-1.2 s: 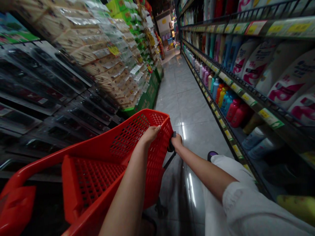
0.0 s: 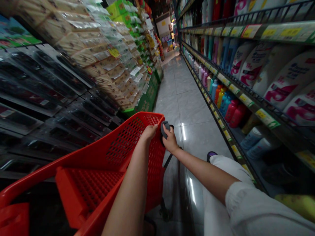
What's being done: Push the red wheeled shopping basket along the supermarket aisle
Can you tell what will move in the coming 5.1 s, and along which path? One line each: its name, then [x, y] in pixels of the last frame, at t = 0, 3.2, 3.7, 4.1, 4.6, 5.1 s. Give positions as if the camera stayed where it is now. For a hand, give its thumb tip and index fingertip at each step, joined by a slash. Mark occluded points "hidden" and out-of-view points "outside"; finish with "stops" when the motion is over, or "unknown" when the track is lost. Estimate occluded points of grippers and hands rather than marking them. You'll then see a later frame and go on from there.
dark grey cleaning cloth: [165, 128] [166, 142] [162, 130] [165, 128] [166, 127] [161, 134]
right hand: [164, 137]/[162, 125] [163, 147]/[162, 135] [162, 137]/[156, 130] [165, 136]/[159, 130] [167, 134]/[161, 127] [164, 140]/[157, 132]

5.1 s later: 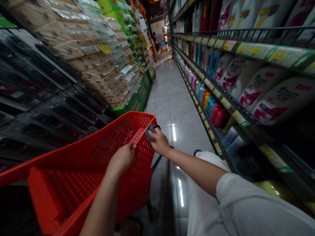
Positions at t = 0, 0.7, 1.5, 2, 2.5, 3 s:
red wheeled shopping basket: [96, 169] [100, 175] [99, 175] stops
dark grey cleaning cloth: [151, 132] [161, 125] [147, 136] [161, 123] [148, 138] [156, 124]
right hand: [153, 138]/[147, 130] [160, 129]/[155, 120] [153, 143]/[142, 134] [160, 125]/[157, 117] [148, 146]/[143, 138] [158, 132]/[151, 124]

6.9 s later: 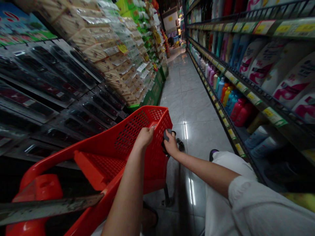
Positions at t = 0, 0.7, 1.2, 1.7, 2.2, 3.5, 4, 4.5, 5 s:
dark grey cleaning cloth: [167, 138] [160, 135] [159, 136] [170, 144] [167, 149] [157, 142] [162, 157] [163, 163] [159, 157]
right hand: [165, 140]/[163, 130] [159, 145]/[157, 130] [160, 142]/[159, 135] [169, 146]/[168, 140] [163, 156]/[163, 146] [155, 148]/[153, 141] [163, 163]/[159, 160] [162, 167]/[161, 160] [160, 166]/[157, 161]

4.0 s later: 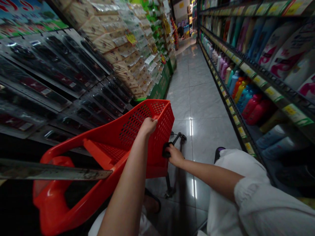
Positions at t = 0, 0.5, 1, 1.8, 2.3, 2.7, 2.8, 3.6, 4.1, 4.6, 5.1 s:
red wheeled shopping basket: [125, 147] [126, 147] [126, 146] [128, 142] [123, 145] [121, 152] [123, 157] [98, 198] outside outside outside
dark grey cleaning cloth: [167, 150] [168, 155] [164, 150] [155, 146] [155, 144] [153, 158] [164, 145] [147, 161] [156, 146] [138, 167] [147, 154]
left hand: [157, 122]/[158, 127] [157, 122]/[157, 127] [157, 120]/[158, 126] [136, 151]/[139, 152] [131, 157]/[137, 160] [127, 167]/[135, 168] [124, 175]/[132, 173] unknown
right hand: [168, 156]/[164, 153] [167, 160]/[166, 153] [165, 158]/[162, 153] [158, 153]/[151, 146] [163, 155]/[149, 150] [163, 167]/[148, 162] [168, 157]/[155, 149] [159, 171]/[139, 157] [160, 157]/[149, 143] [143, 183]/[127, 165] [154, 166]/[139, 154]

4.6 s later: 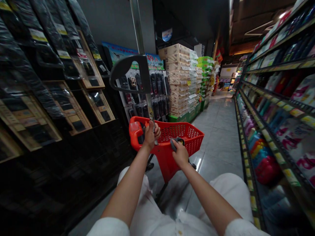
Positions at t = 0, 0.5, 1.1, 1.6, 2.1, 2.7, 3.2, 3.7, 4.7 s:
red wheeled shopping basket: [167, 140] [169, 138] [172, 133] [175, 131] [174, 129] stops
dark grey cleaning cloth: [176, 144] [181, 142] [175, 138] [194, 140] [184, 139] [193, 143] [185, 143] [179, 146] [182, 147]
left hand: [151, 121]/[156, 132] [158, 120]/[162, 133] [158, 113]/[162, 126] [161, 110]/[163, 124] [162, 109]/[165, 123] [162, 109]/[165, 123] stops
right hand: [175, 152]/[171, 140] [182, 149]/[176, 139] [175, 145]/[171, 135] [190, 144]/[193, 135] [181, 144]/[181, 136] [190, 142]/[192, 138] [181, 142]/[183, 139] [176, 150]/[173, 145] [180, 153]/[177, 147]

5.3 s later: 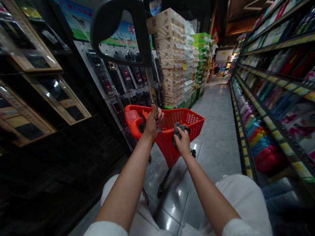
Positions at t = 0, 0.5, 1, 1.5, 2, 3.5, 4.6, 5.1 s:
dark grey cleaning cloth: [179, 132] [174, 133] [168, 145] [169, 147] [170, 157] hidden hidden hidden
right hand: [175, 134]/[175, 126] [172, 133]/[169, 126] [165, 146]/[165, 139] [167, 146]/[169, 140] [168, 158]/[170, 154] unknown

